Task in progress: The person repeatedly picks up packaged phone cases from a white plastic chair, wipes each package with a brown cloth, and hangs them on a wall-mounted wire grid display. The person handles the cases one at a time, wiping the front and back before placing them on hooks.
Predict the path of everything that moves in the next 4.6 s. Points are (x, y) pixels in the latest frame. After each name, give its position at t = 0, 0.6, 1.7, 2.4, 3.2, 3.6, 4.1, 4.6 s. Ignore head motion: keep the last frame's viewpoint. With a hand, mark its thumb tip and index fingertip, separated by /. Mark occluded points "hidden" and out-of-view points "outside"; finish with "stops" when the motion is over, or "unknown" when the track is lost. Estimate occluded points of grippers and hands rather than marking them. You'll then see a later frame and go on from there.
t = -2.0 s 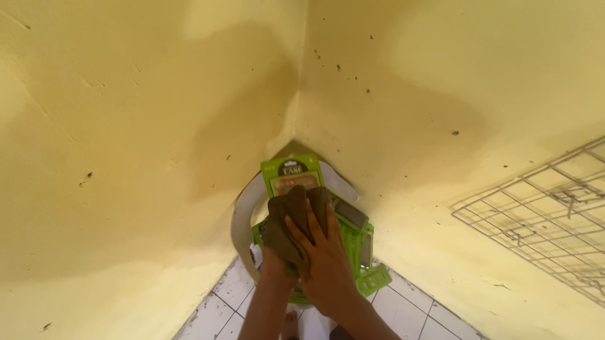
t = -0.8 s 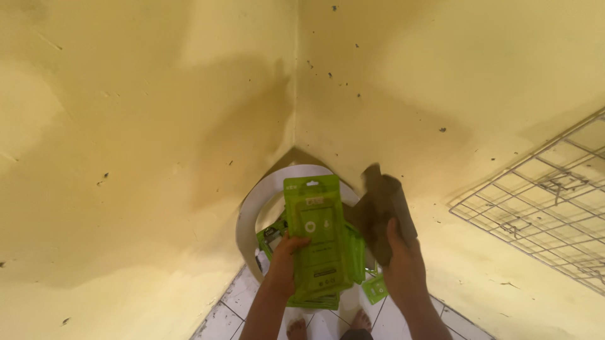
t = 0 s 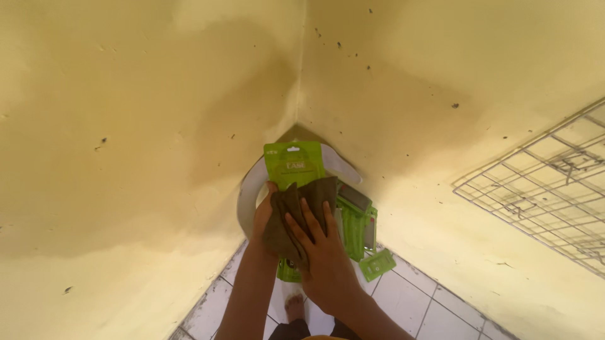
brown cloth: (299, 215) (324, 253) (312, 211) stops
red-edged grey phone case in green package: (298, 203) (279, 214) (385, 240) outside hidden hidden hidden hidden
left hand: (278, 180)/(301, 176) (259, 207)/(278, 206) (373, 243)/(373, 223) outside unknown
right hand: (297, 255)/(288, 215) (336, 257)/(338, 254) (383, 249)/(387, 236) outside unknown

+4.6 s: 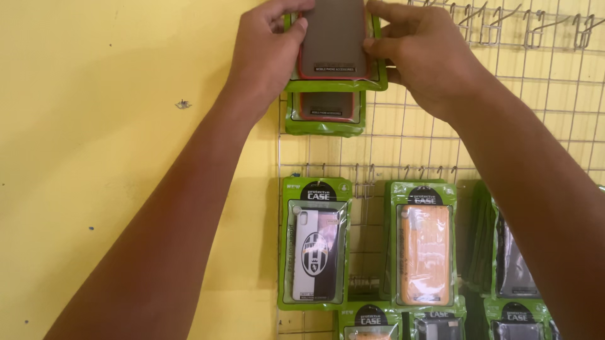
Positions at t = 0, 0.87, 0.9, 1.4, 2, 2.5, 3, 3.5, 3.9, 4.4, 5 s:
red-edged grey phone case in green package: (335, 30) (324, 65) (323, 67) (321, 129) hidden hidden hidden hidden hidden hidden hidden
left hand: (303, 21)/(311, 7) (300, 115)/(289, 77) (299, 122)/(285, 83) (215, 339)/(228, 319) outside outside outside outside outside outside outside
right hand: (367, 45)/(360, 10) (359, 121)/(362, 72) (359, 125)/(363, 75) outside/(306, 326) outside outside outside outside outside outside outside

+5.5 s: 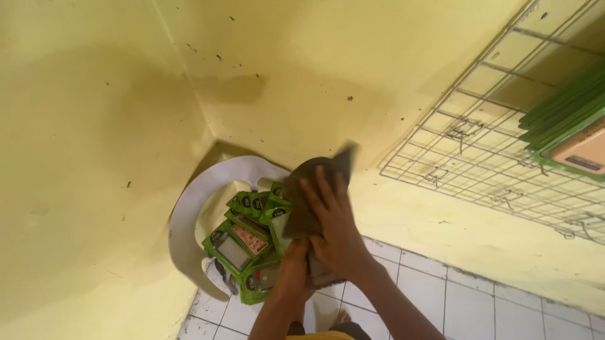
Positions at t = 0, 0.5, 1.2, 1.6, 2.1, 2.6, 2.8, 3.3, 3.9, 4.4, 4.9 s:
brown cloth: (315, 194) (299, 220) (349, 250) (375, 228) (357, 207) (268, 213) (253, 227) (283, 258) (265, 228) (274, 232) (274, 232)
black phone case in clear plastic bag: (304, 241) (298, 258) (300, 220) (342, 249) (303, 242) (275, 242) (258, 242) (196, 247) (239, 259) (330, 229) (537, 237)
left hand: (303, 233)/(318, 220) (277, 234)/(294, 223) (297, 232)/(300, 220) (308, 257)/(326, 238) (303, 251)/(288, 229) (256, 230)/(270, 216) (237, 230)/(253, 218) (185, 252)/(183, 244) (235, 261)/(231, 254) (316, 238)/(324, 242) (485, 258)/(483, 196)
right hand: (315, 229)/(300, 193) (313, 270)/(285, 229) (369, 240)/(355, 238) (359, 229)/(346, 222) (362, 232)/(374, 197) (276, 250)/(255, 214) (265, 284)/(246, 243) (285, 250)/(287, 243) (269, 247)/(267, 244) (339, 222)/(332, 214) (554, 252)/(554, 221)

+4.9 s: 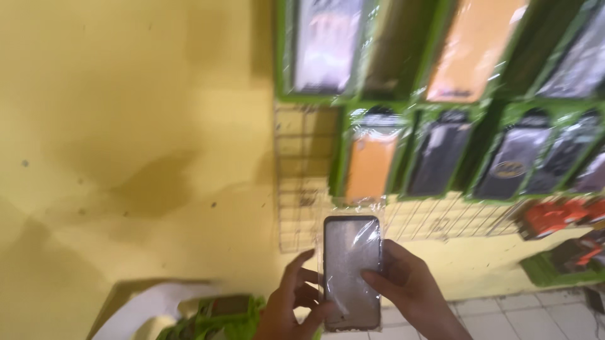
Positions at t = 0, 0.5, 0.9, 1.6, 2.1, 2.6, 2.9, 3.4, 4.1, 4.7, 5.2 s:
black phone case in clear plastic bag: (352, 271) (436, 89) hidden hidden hidden hidden hidden hidden hidden hidden hidden
left hand: (328, 306)/(311, 254) (399, 150)/(386, 98) unknown
right hand: (367, 277)/(363, 252) (450, 172)/(445, 113) outside unknown

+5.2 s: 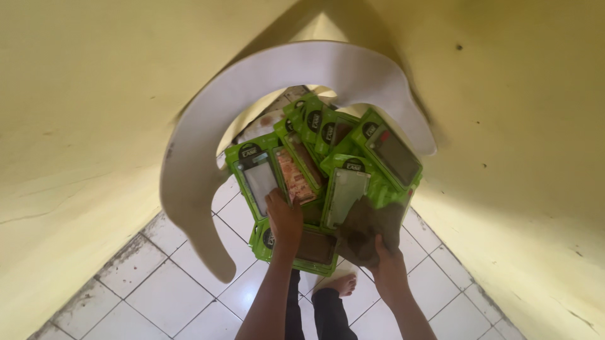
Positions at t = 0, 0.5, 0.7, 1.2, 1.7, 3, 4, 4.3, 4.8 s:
brown cloth: (369, 229) (367, 256) (370, 256) (447, 291) outside outside outside hidden hidden
pink Hello Kitty phone case in green package: (294, 176) (301, 179) (296, 181) outside outside outside hidden hidden hidden
left hand: (296, 195)/(282, 190) (299, 196)/(286, 187) (291, 199)/(287, 191) (342, 331)/(345, 306) outside outside outside outside outside
right hand: (381, 239)/(373, 233) (380, 262)/(372, 256) (384, 267)/(374, 262) (470, 273)/(404, 248) outside outside outside unknown

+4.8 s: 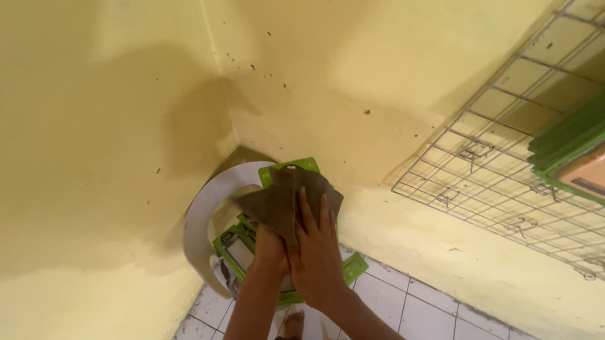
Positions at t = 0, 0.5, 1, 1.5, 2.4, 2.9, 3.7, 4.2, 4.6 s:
brown cloth: (290, 202) (267, 244) (268, 247) (247, 224) (301, 223) hidden hidden hidden hidden
pink Hello Kitty phone case in green package: (295, 222) (276, 210) (230, 271) (249, 285) (412, 259) outside hidden hidden hidden
left hand: (277, 202)/(297, 196) (247, 195)/(267, 187) (203, 261)/(225, 252) (229, 275)/(244, 273) (408, 235)/(412, 238) unknown
right hand: (291, 237)/(287, 204) (289, 285)/(274, 253) (291, 257)/(278, 247) (271, 250)/(267, 239) (420, 282)/(411, 264) unknown

